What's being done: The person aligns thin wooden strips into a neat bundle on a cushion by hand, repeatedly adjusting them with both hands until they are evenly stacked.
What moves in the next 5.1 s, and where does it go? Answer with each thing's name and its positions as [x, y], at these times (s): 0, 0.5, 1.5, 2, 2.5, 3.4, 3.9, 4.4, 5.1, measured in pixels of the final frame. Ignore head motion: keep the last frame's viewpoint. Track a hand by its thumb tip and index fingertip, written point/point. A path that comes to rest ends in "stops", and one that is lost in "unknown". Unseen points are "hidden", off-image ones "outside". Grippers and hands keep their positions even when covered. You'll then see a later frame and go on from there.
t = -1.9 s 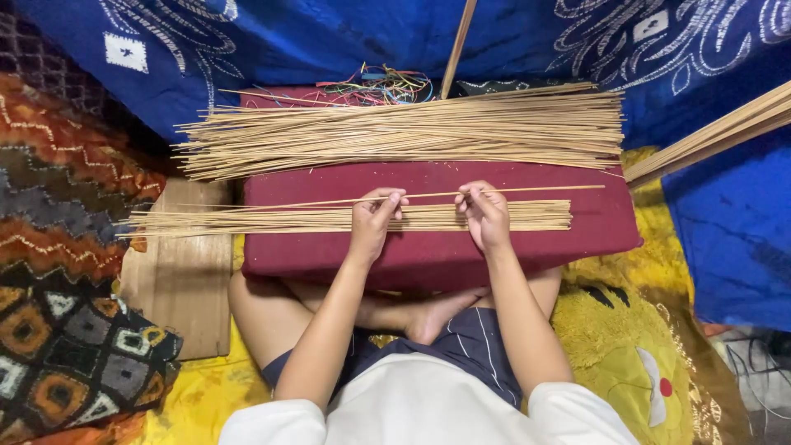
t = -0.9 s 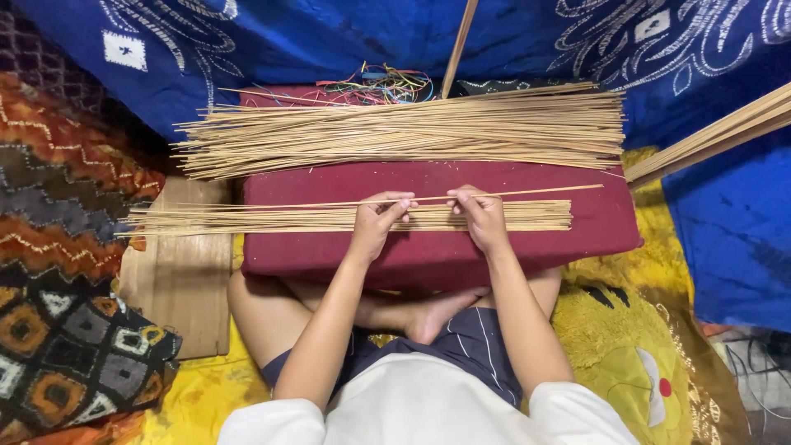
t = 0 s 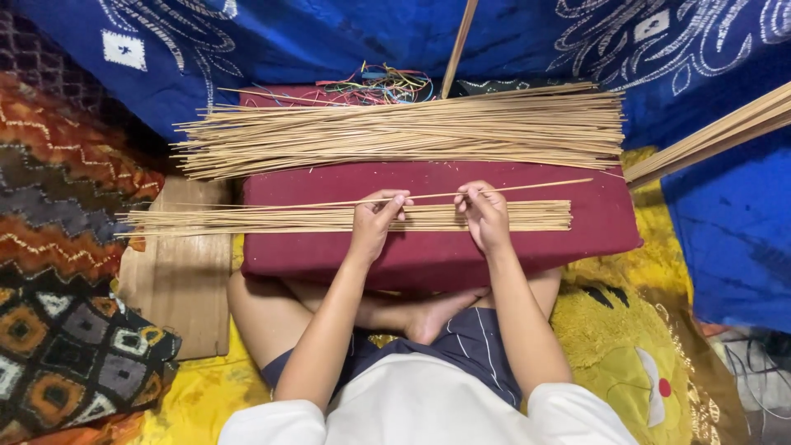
thin wooden strip: [353, 201] [362, 199] [393, 201] [420, 197] [419, 195] [415, 194] [382, 195] [363, 198] [358, 200]
right hand: [473, 188]/[461, 188] [472, 188]/[459, 188] [466, 193]/[456, 191] [470, 190]/[460, 190] [477, 189]/[467, 189] [485, 188]/[473, 185] [488, 184]/[478, 181] [496, 180]/[484, 178] [487, 181]/[472, 180]

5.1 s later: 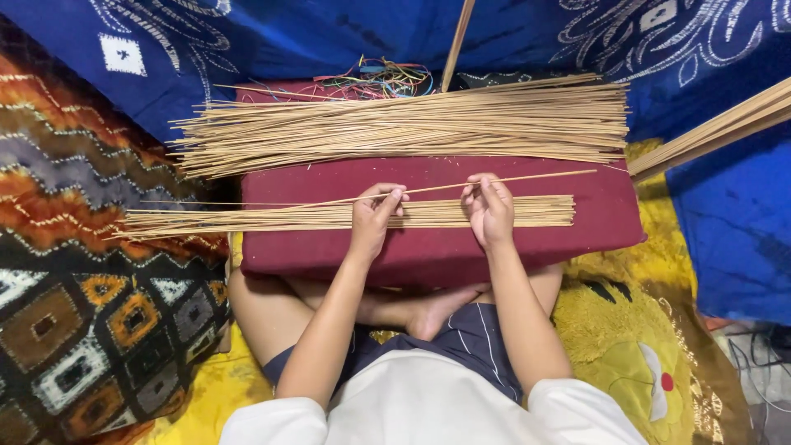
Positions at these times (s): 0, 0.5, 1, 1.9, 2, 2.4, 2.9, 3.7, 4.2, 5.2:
thin wooden strip: [357, 199] [360, 200] [370, 199] [374, 203] [368, 199] [383, 196] [405, 191] [380, 198] [379, 202] [373, 203]
right hand: [487, 179]/[472, 178] [479, 183]/[467, 181] [479, 184]/[467, 182] [473, 186]/[464, 186] [486, 183]/[473, 182] [479, 184]/[466, 184] [480, 183]/[467, 181] [472, 185]/[460, 186] [467, 192]/[453, 190] [463, 194]/[450, 193]

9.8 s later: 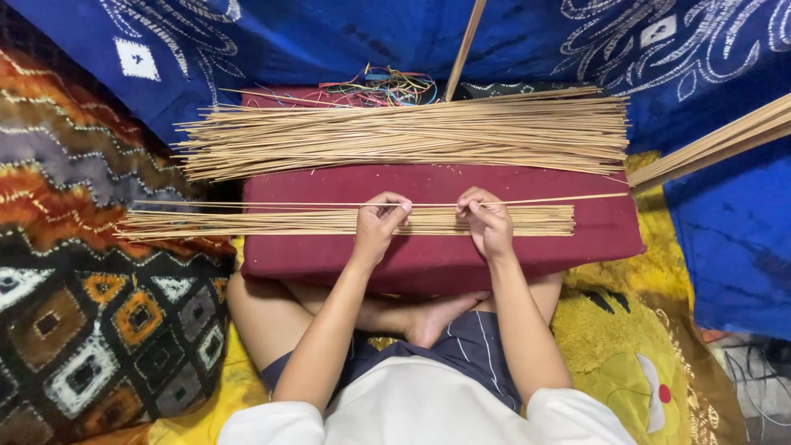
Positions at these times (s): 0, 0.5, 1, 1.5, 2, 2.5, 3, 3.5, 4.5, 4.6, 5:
thin wooden strip: [382, 205] [383, 207] [375, 212] [371, 216] [369, 222] stops

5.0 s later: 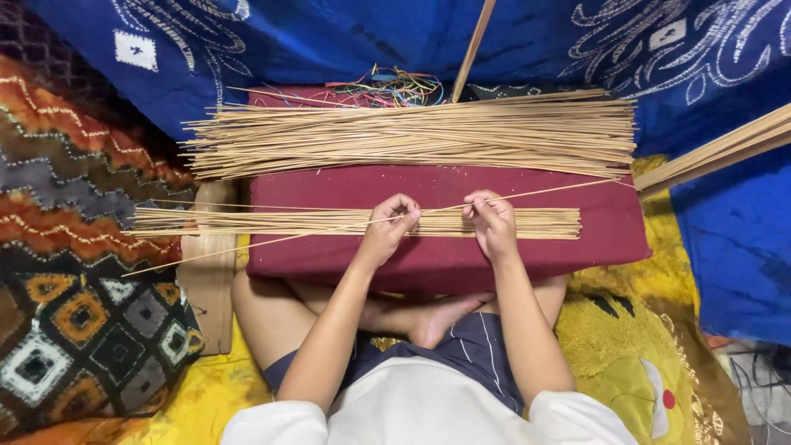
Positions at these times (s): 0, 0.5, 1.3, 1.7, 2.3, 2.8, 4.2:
thin wooden strip: [372, 221] [378, 222] [347, 201] [371, 202] [375, 211] [378, 206] [390, 206]
left hand: [419, 212]/[414, 216] [419, 211]/[416, 218] [409, 209]/[395, 212] [409, 207]/[409, 193] [414, 212]/[419, 201] stops

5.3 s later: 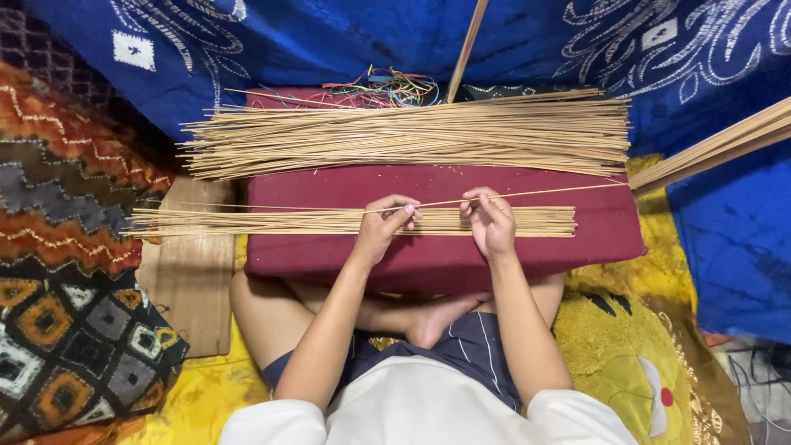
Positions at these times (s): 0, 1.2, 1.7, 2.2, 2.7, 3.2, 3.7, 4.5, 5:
thin wooden strip: [388, 209] [391, 203] [390, 202] [390, 202] [378, 201] [373, 202] [366, 208] [361, 206] [358, 210]

